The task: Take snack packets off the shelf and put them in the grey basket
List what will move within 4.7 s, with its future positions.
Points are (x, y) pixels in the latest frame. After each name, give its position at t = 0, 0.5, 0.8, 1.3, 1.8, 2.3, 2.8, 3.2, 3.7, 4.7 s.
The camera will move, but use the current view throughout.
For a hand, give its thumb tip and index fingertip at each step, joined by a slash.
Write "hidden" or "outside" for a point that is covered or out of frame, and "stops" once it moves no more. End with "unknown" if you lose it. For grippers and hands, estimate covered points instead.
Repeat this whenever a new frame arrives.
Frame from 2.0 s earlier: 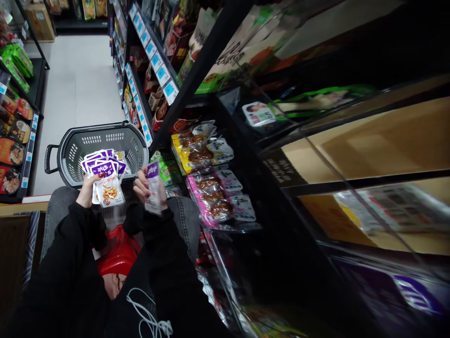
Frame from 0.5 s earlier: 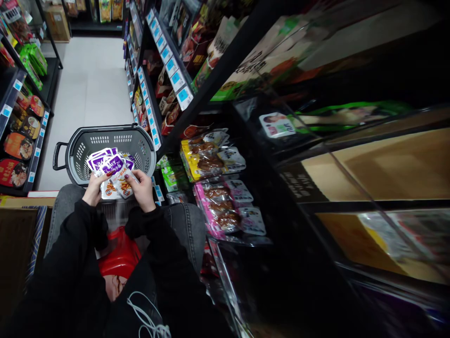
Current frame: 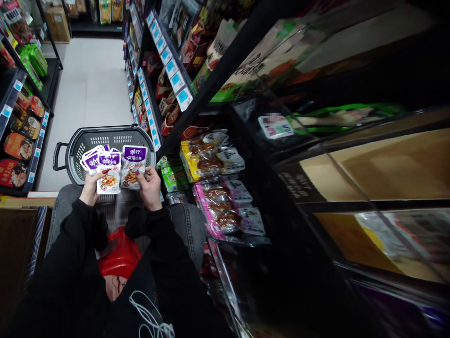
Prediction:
stack of purple and white snack packets: (102, 168) (102, 167) (101, 167) (100, 167) (103, 166) (100, 166) (107, 171) (110, 172) (111, 171) (107, 170)
purple and white snack packet: (133, 167) (162, 170) (152, 175) (141, 173) hidden hidden hidden hidden hidden hidden
purple and white snack packet: hidden hidden hidden hidden (112, 175) (127, 166) (128, 167) (135, 163) (166, 164) hidden
left hand: (108, 172)/(104, 161) (108, 172)/(102, 160) (107, 171)/(101, 159) (106, 171)/(100, 159) (113, 174)/(107, 162) (107, 168)/(101, 160) (117, 179)/(113, 167) (117, 179)/(113, 164) (115, 177)/(111, 163) (115, 175)/(110, 160)
right hand: (136, 171)/(142, 174) (153, 169)/(152, 177) (153, 166)/(152, 172) (146, 175)/(147, 176) (118, 177)/(124, 174) (132, 166)/(136, 170) (136, 166)/(138, 169) (142, 163)/(144, 167) (152, 165)/(155, 170) (125, 170)/(129, 170)

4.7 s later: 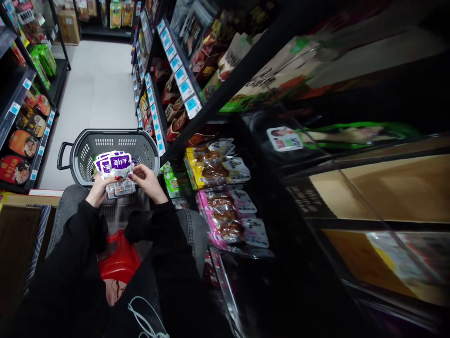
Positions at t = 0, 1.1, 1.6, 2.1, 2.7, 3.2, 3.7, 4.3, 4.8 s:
purple and white snack packet: (122, 173) (153, 182) (133, 169) hidden hidden hidden hidden hidden hidden
purple and white snack packet: hidden hidden hidden (118, 176) (123, 175) (146, 172) (153, 173) hidden hidden
left hand: (120, 177)/(115, 162) (116, 172)/(111, 163) (116, 172)/(110, 161) (118, 169)/(114, 164) (113, 166)/(115, 163) (114, 166)/(114, 163) (113, 165)/(112, 163) (116, 169)/(115, 165) (116, 169)/(114, 165)
right hand: (131, 173)/(134, 173) (157, 175)/(161, 181) (154, 163)/(153, 165) (120, 178)/(128, 176) (132, 170)/(134, 174) (153, 166)/(153, 169) (162, 169)/(159, 168) (145, 165)/(144, 166) (122, 177)/(127, 177)

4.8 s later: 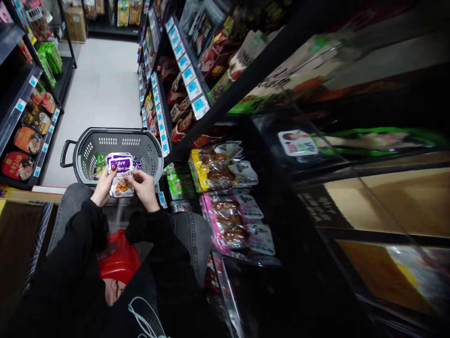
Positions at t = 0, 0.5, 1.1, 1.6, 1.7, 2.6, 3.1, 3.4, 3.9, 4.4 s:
purple and white snack packet: (122, 177) (139, 171) (160, 175) (144, 169) hidden hidden hidden hidden hidden hidden
purple and white snack packet: hidden hidden hidden hidden hidden (170, 172) (160, 178) (154, 167) hidden hidden
right hand: (125, 177)/(129, 177) (145, 168)/(146, 171) (167, 171)/(166, 175) (165, 166)/(162, 169) (154, 168)/(153, 171) (154, 171)/(157, 174) (169, 173)/(169, 178) (167, 169)/(166, 171) (123, 177)/(128, 175) (131, 172)/(132, 175)

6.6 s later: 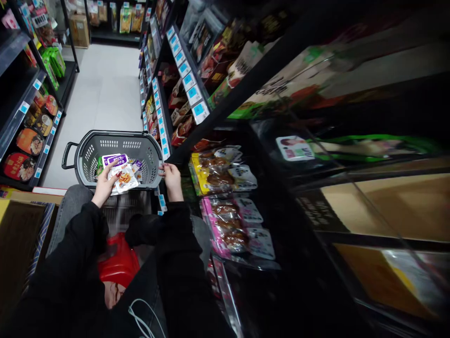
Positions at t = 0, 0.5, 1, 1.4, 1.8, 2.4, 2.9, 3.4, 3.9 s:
purple and white snack packet: hidden (137, 171) (178, 173) (156, 194) hidden hidden hidden hidden hidden
purple and white snack packet: hidden hidden hidden hidden hidden (142, 168) (183, 172) (157, 190) hidden
left hand: (121, 174)/(119, 162) (124, 173)/(121, 159) (121, 171)/(118, 158) (120, 170)/(111, 154) (125, 173)/(106, 152) (120, 171)/(115, 162) stops

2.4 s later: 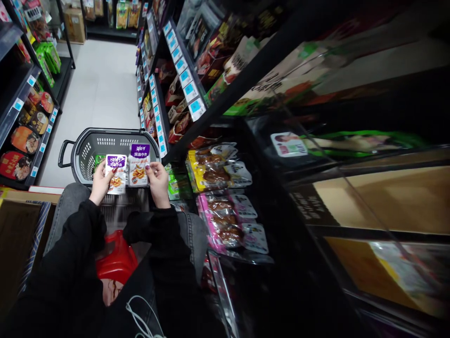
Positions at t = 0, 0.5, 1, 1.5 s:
purple and white snack packet: (139, 165) (179, 170) (154, 188) hidden
right hand: (145, 166)/(148, 167) (167, 169)/(163, 172) (162, 185)/(162, 185) (143, 171)/(141, 172)

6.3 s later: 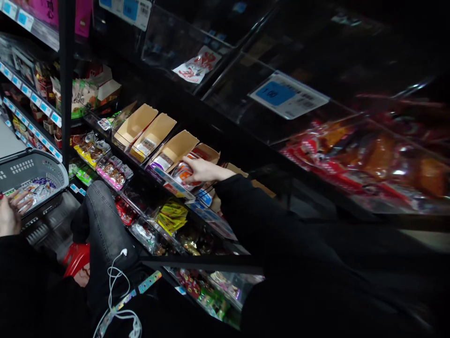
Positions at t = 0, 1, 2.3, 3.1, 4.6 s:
right hand: (183, 181)/(179, 165) (180, 178)/(178, 164) (175, 176)/(186, 159) (178, 175)/(186, 157) (174, 178)/(183, 169)

